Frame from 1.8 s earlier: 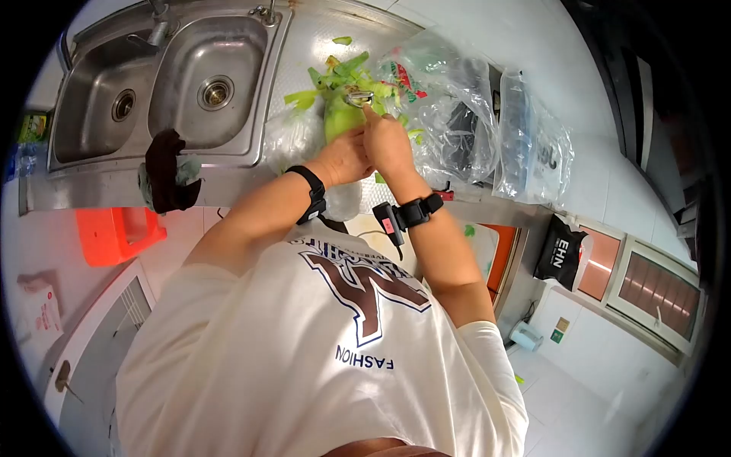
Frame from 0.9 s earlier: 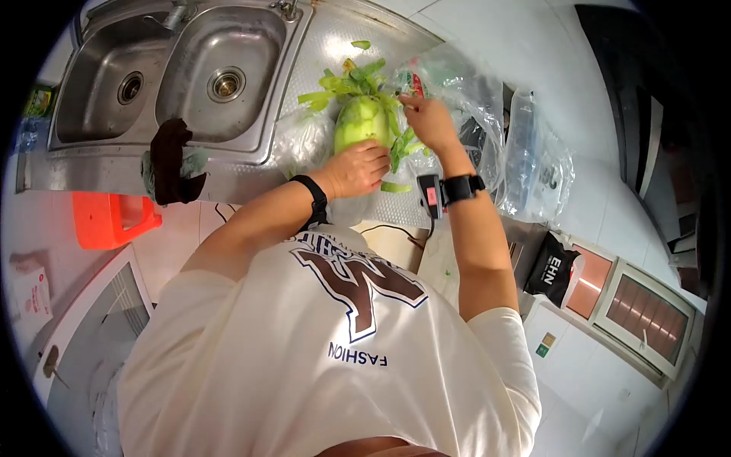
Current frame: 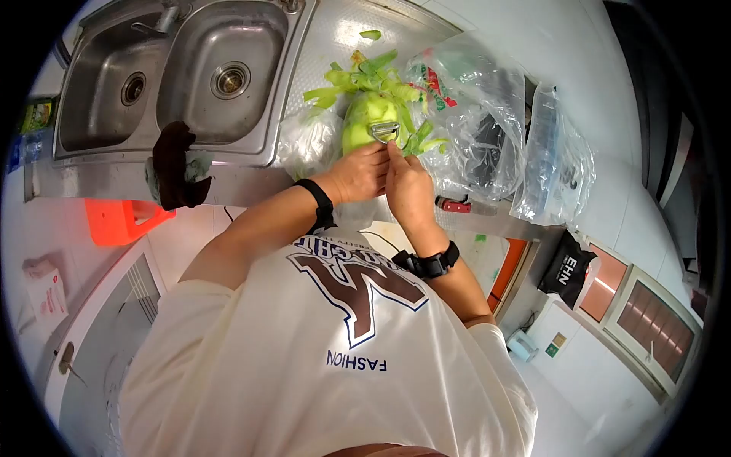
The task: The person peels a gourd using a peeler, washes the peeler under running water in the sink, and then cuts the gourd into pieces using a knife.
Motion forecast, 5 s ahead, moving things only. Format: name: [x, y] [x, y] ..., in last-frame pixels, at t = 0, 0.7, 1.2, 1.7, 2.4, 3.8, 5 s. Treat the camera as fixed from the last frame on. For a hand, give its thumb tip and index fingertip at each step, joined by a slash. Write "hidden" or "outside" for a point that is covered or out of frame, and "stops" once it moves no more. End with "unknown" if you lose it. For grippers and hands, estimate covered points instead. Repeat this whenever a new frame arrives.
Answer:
green gourd: [369, 126] [374, 124] [368, 122] [381, 128] [370, 130] [381, 128] [387, 131]
metal peeler: [385, 133] [406, 87] [374, 88] [391, 146] [374, 112] [389, 144] [398, 138]
right hand: [395, 165]/[393, 141] [414, 104]/[409, 93] [387, 100]/[381, 96] [404, 172]/[400, 155] [384, 147]/[380, 119] [401, 175]/[397, 156] [407, 174]/[404, 149]

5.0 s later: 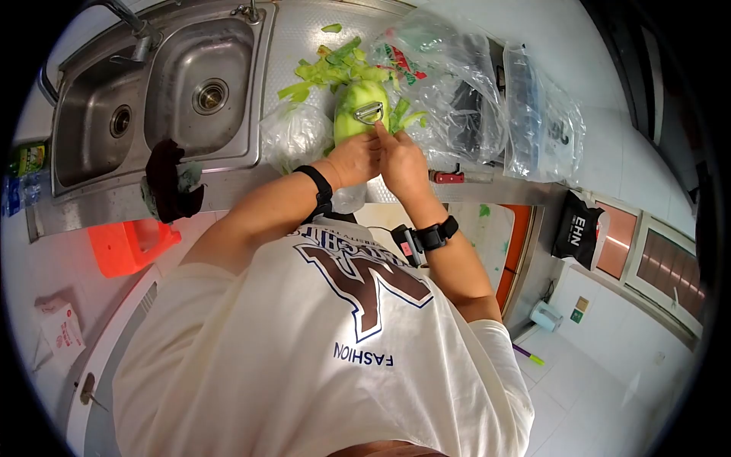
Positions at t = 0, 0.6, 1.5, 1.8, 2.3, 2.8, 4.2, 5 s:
green gourd: [361, 113] [354, 128] [361, 120] [356, 116] [361, 112] [360, 110] [358, 107] [355, 116]
metal peeler: [370, 114] [373, 104] [376, 89] [368, 93] [381, 79] [389, 111] [379, 77] [392, 102]
left hand: [379, 163]/[387, 155] [389, 168]/[396, 155] [379, 165]/[384, 159] [380, 163]/[385, 157] [382, 159]/[388, 150] [380, 156]/[386, 150] [376, 159]/[380, 154] [355, 122]/[341, 107]
right hand: [386, 147]/[379, 125] [351, 85]/[354, 87] [395, 113]/[388, 99] [386, 117]/[379, 104] [394, 99]/[385, 85] [401, 144]/[395, 123] [385, 99]/[384, 78] [383, 117]/[375, 116]

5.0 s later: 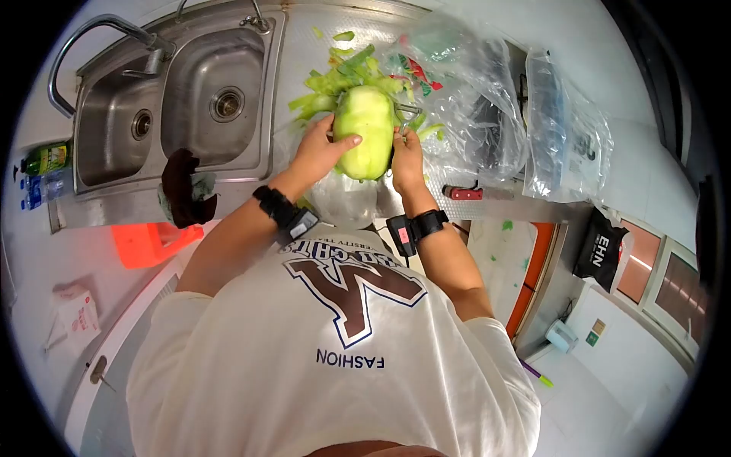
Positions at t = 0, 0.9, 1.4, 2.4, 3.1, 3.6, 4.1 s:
green gourd: [364, 131] [359, 137] [345, 134] [336, 128] stops
metal peeler: [404, 115] [393, 135] [390, 141] [361, 140] [368, 78] [368, 140] [368, 118]
left hand: [361, 140]/[350, 122] [369, 193]/[378, 187] [363, 186]/[371, 179] [356, 185]/[363, 181] [366, 184]/[371, 178] stops
right hand: [395, 132]/[387, 129] [391, 154]/[392, 142] [397, 174]/[399, 153] [375, 179]/[370, 153] [378, 92]/[371, 80] [385, 171]/[378, 150] [382, 144]/[376, 129]

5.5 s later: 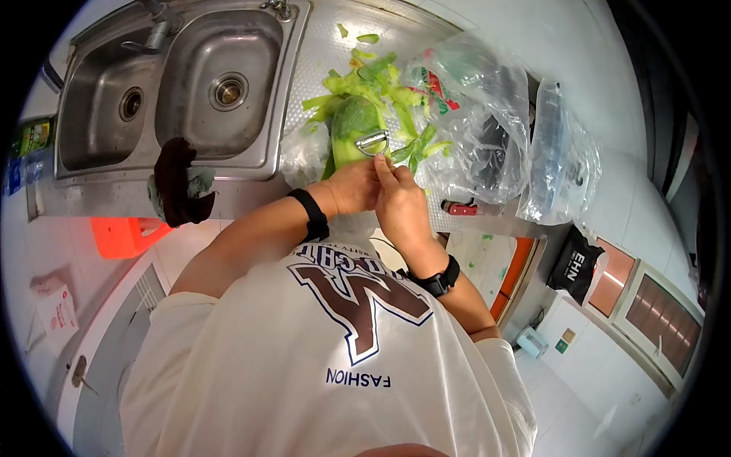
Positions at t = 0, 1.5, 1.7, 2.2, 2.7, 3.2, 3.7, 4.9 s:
green gourd: [358, 134] [357, 153] [357, 144] [361, 143] [362, 142] [356, 138] [364, 139] [366, 139]
metal peeler: [373, 144] [366, 96] [362, 91] [406, 115] [372, 146] [361, 129] [352, 94] [358, 91]
left hand: [385, 194]/[397, 181] [351, 124]/[357, 127] [372, 151]/[345, 128] [382, 153]/[332, 125] [383, 153]/[326, 124] [383, 148]/[325, 123] [388, 154]/[331, 122] [385, 155]/[327, 123]
right hand: [389, 185]/[379, 158] [377, 121]/[370, 105] [375, 108]/[366, 94] [401, 131]/[407, 111] [391, 180]/[383, 161] [382, 161]/[371, 139] [362, 92]/[368, 93] [374, 91]/[369, 92]

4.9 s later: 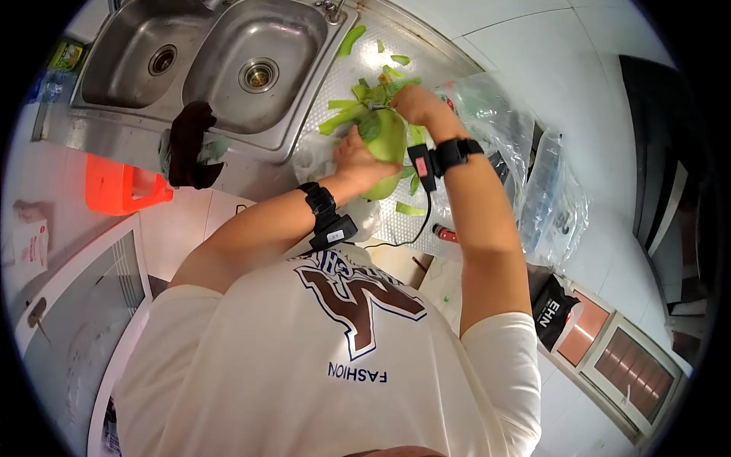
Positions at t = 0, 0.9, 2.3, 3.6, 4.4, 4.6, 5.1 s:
green gourd: [383, 149] [382, 152] [396, 152] [404, 146] stops
metal peeler: [385, 104] [419, 108] [429, 154] [441, 141] [431, 147] [420, 158] [410, 109]
left hand: [398, 166]/[350, 126] [399, 169]/[354, 125] [402, 173]/[384, 141] [414, 174]/[374, 127] stops
right hand: [400, 107]/[394, 108] [422, 128]/[421, 114] [426, 183]/[430, 165] [446, 162]/[443, 151] [438, 173]/[440, 157] [423, 185]/[423, 169] [417, 124]/[412, 118]

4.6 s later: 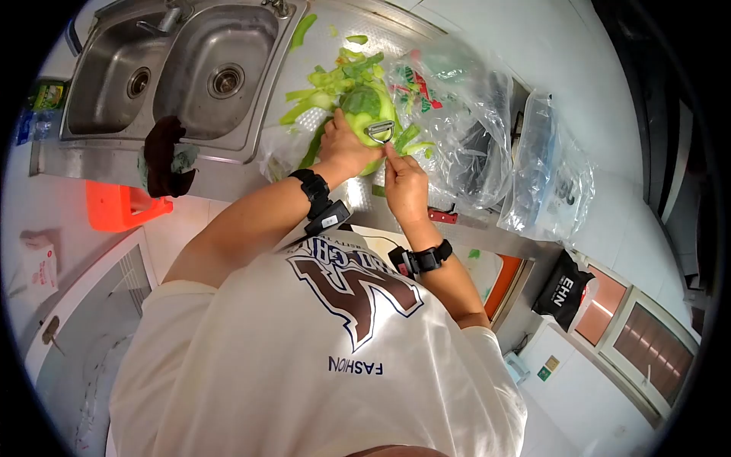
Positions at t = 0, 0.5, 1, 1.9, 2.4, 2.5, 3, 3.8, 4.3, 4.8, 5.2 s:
metal peeler: [382, 134] [369, 85] [374, 80] [376, 110] [420, 136] [409, 138] [399, 121] [374, 102] [379, 88] [356, 105] [368, 76]
right hand: [389, 163]/[386, 144] [379, 99]/[374, 95] [384, 84]/[387, 85] [403, 139]/[394, 119] [420, 150]/[423, 136] [411, 151]/[412, 140] [401, 147]/[404, 132] [387, 129]/[383, 120] [392, 105]/[387, 96] [373, 127]/[371, 120] [384, 97]/[382, 83]

